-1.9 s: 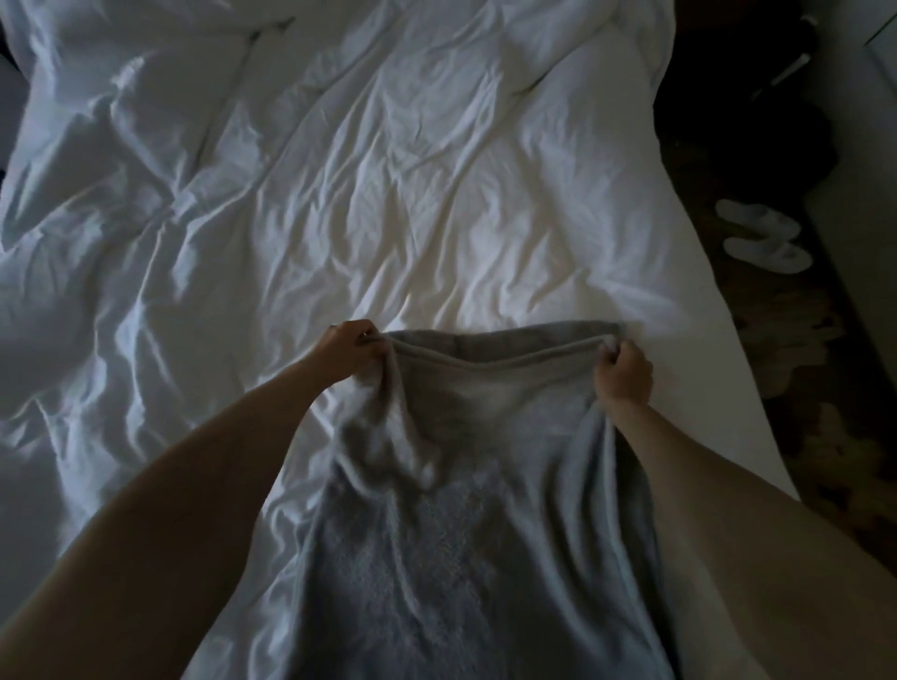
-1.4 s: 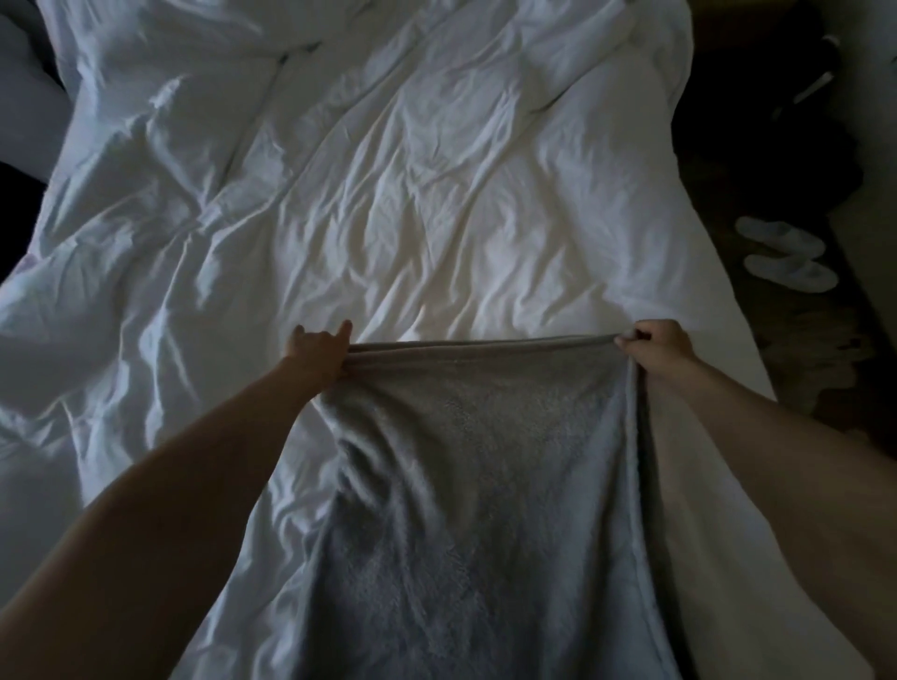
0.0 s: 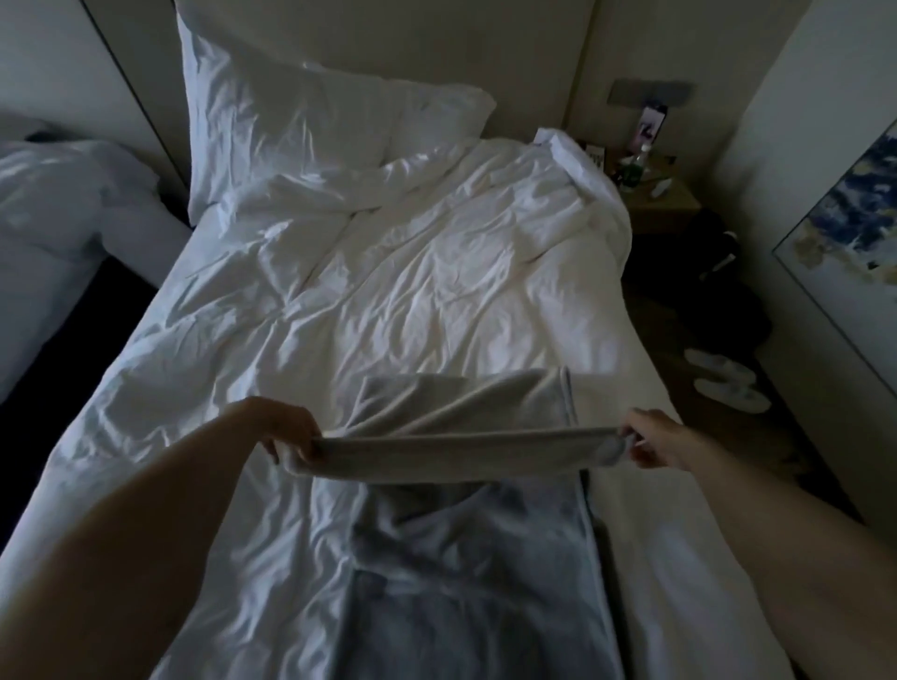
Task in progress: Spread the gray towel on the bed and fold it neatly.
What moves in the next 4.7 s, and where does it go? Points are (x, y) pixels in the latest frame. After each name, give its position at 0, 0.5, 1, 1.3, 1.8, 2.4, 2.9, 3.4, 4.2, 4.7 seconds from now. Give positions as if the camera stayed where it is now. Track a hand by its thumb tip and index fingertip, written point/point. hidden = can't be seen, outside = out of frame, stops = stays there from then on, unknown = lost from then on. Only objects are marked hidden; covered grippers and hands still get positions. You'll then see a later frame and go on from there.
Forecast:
gray towel: (474, 512) (468, 374) (472, 467) (470, 524) (472, 543) (476, 564) (471, 640) outside outside outside
left hand: (309, 461)/(315, 453) (361, 237)/(325, 212) (379, 436)/(373, 424) (379, 521)/(368, 524) (376, 527)/(365, 541) (373, 634)/(358, 634) outside outside outside outside
right hand: (624, 433)/(624, 436) (566, 224)/(590, 211) (560, 421)/(557, 426) (582, 542)/(588, 542) (589, 524)/(601, 534) (604, 630)/(618, 658) outside outside outside outside

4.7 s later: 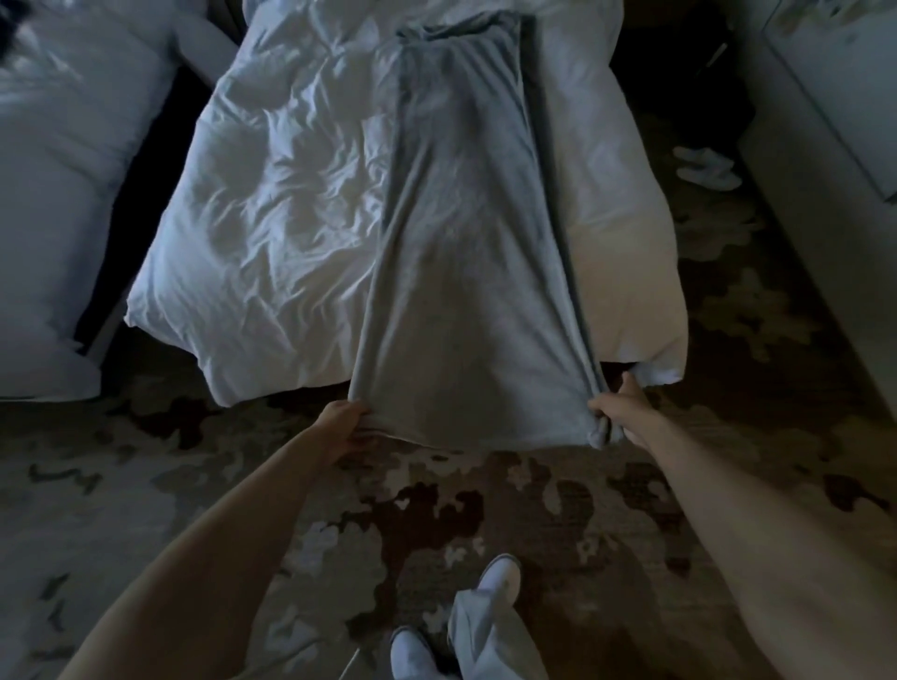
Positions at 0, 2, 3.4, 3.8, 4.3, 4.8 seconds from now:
gray towel: (474, 252) (473, 275) (479, 265) (478, 262) (486, 246) (504, 160)
left hand: (370, 406)/(373, 412) (336, 392)/(342, 385) (369, 400)/(360, 405) (366, 402)/(358, 409) (366, 395)/(356, 399) (351, 270)/(354, 265)
right hand: (593, 407)/(626, 375) (471, 357)/(459, 354) (598, 406)/(604, 424) (623, 390)/(635, 412) (641, 372)/(641, 390) (647, 265)/(647, 264)

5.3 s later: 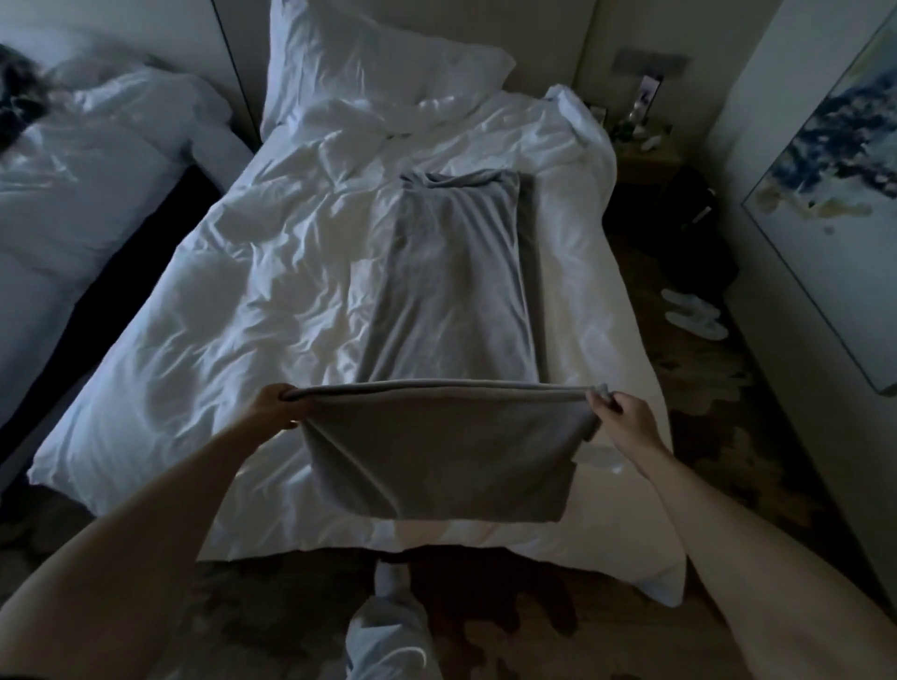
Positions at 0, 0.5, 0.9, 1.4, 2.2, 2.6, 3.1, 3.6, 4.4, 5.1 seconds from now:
gray towel: (451, 358) (450, 324) (456, 313) (451, 323) (452, 333) (453, 335) (448, 331) (453, 350) (451, 336) (455, 331)
left hand: (310, 408)/(307, 406) (360, 348)/(366, 355) (366, 369)/(355, 364) (371, 391)/(358, 401) (356, 360)/(355, 360) (375, 358)/(366, 361) (359, 406)/(353, 418) (327, 496)/(319, 506) (368, 388)/(363, 366) (358, 369)/(359, 369)
right hand: (589, 393)/(600, 420) (518, 370)/(528, 380) (545, 394)/(554, 402) (532, 416)/(548, 424) (545, 365)/(547, 377) (543, 380)/(551, 392) (546, 403)/(553, 434) (574, 501)/(576, 515) (542, 407)/(545, 391) (547, 381)/(551, 379)

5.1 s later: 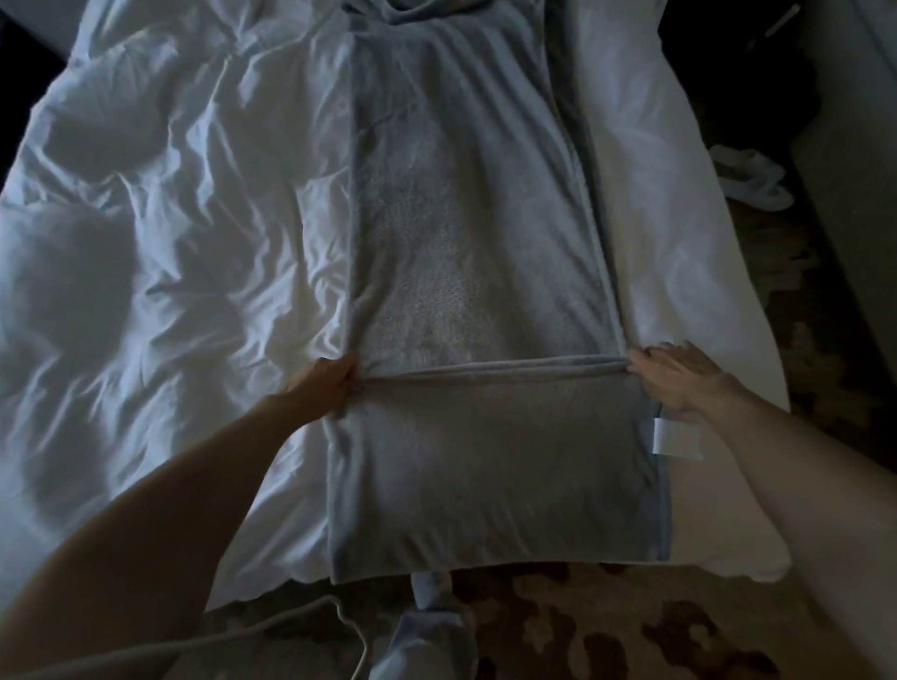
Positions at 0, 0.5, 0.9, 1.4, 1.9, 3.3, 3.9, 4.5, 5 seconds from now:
gray towel: (484, 301) (487, 312) (487, 336) (493, 359) (568, 486) (485, 218) stops
left hand: (346, 383)/(347, 381) (356, 413)/(363, 386) (390, 595)/(406, 547) (348, 564)/(365, 538) outside (379, 304)/(368, 312) (367, 270)/(367, 292) (382, 347)/(368, 365) (380, 371)/(376, 377)
right hand: (633, 365)/(633, 356) (637, 400)/(618, 359) (593, 581)/(588, 513) (658, 559)/(628, 524) (844, 649)/(809, 614) (600, 229)/(613, 231) (603, 264)/(620, 268) (617, 315)/(668, 298) (625, 335)/(646, 338)

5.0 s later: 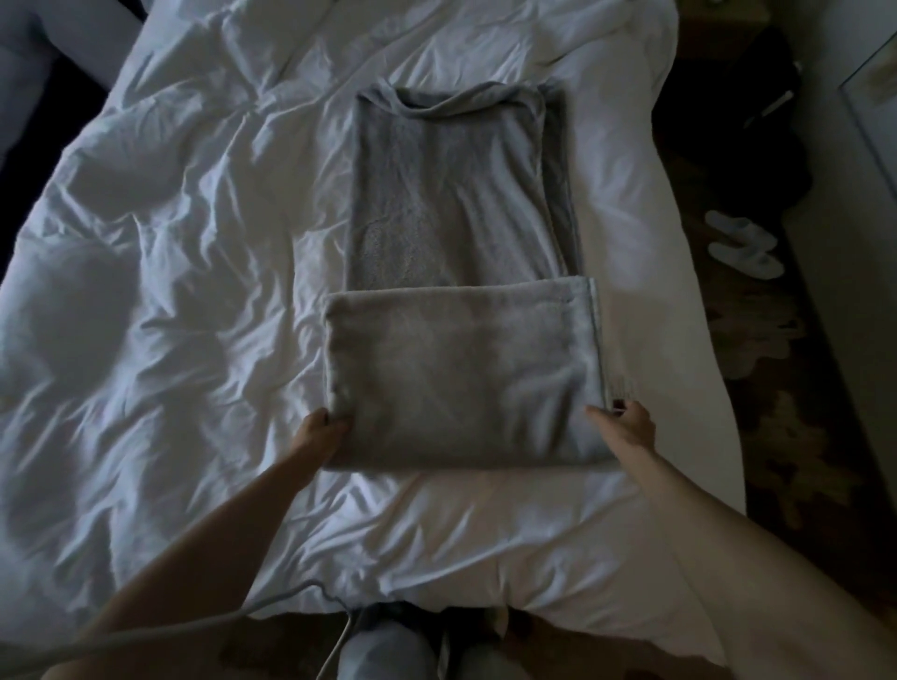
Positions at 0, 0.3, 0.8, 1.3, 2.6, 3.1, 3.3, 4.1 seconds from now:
gray towel: (462, 283) (467, 290) (471, 308) (472, 314) (471, 300) (472, 302) (475, 307) (507, 462)
left hand: (347, 422)/(342, 427) (357, 436)/(348, 437) (349, 469)/(346, 479) (331, 456)/(309, 432) (367, 331)/(357, 313) (398, 512)/(405, 455) (371, 506)/(386, 452) (310, 517)/(298, 499)
right hand: (583, 408)/(605, 411) (586, 400)/(592, 396) (619, 419)/(643, 438) (623, 437)/(647, 423) (586, 320)/(601, 308) (561, 497)/(545, 430) (587, 473)/(573, 436) (735, 479)/(779, 486)

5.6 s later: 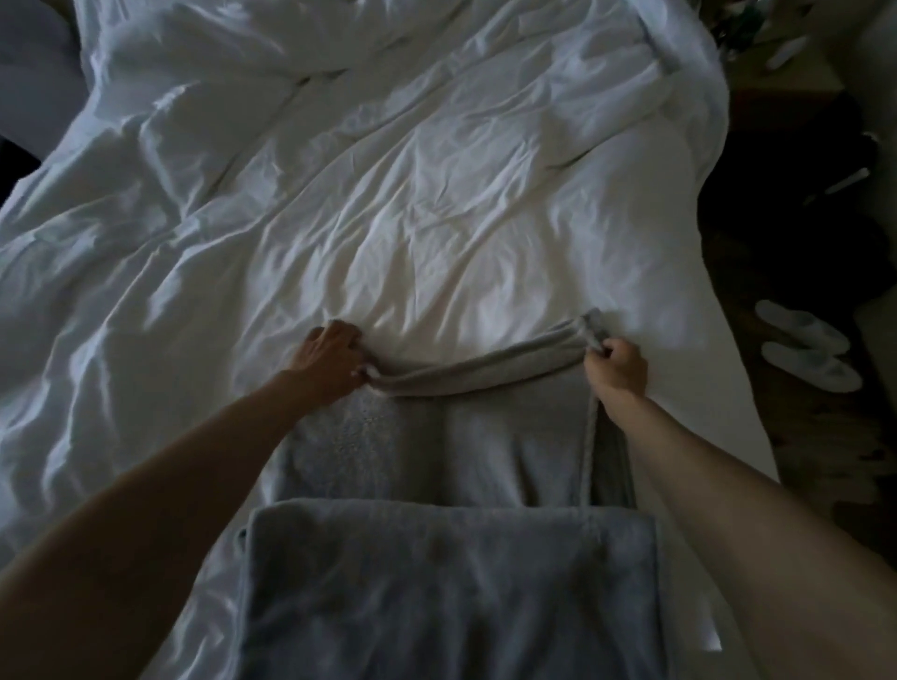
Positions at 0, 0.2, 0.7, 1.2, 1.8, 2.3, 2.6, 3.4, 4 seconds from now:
gray towel: (455, 519) (452, 508) (457, 475) (455, 482) (468, 513) (495, 540) (501, 556) (481, 526) (452, 484)
left hand: (367, 373)/(363, 354) (379, 358)/(358, 352) (344, 342)/(334, 327) (325, 322)/(319, 307) (468, 372)/(487, 339) (583, 502)/(610, 485) (634, 483)/(624, 477) (582, 417)/(597, 387) (378, 336)/(368, 321)
right hand: (589, 352)/(591, 359) (578, 331)/(582, 346) (576, 304)/(587, 315) (580, 327)/(602, 338) (563, 467)/(598, 480) (616, 558)/(609, 537) (620, 587)/(616, 573) (655, 484)/(647, 478) (564, 339)/(587, 288)

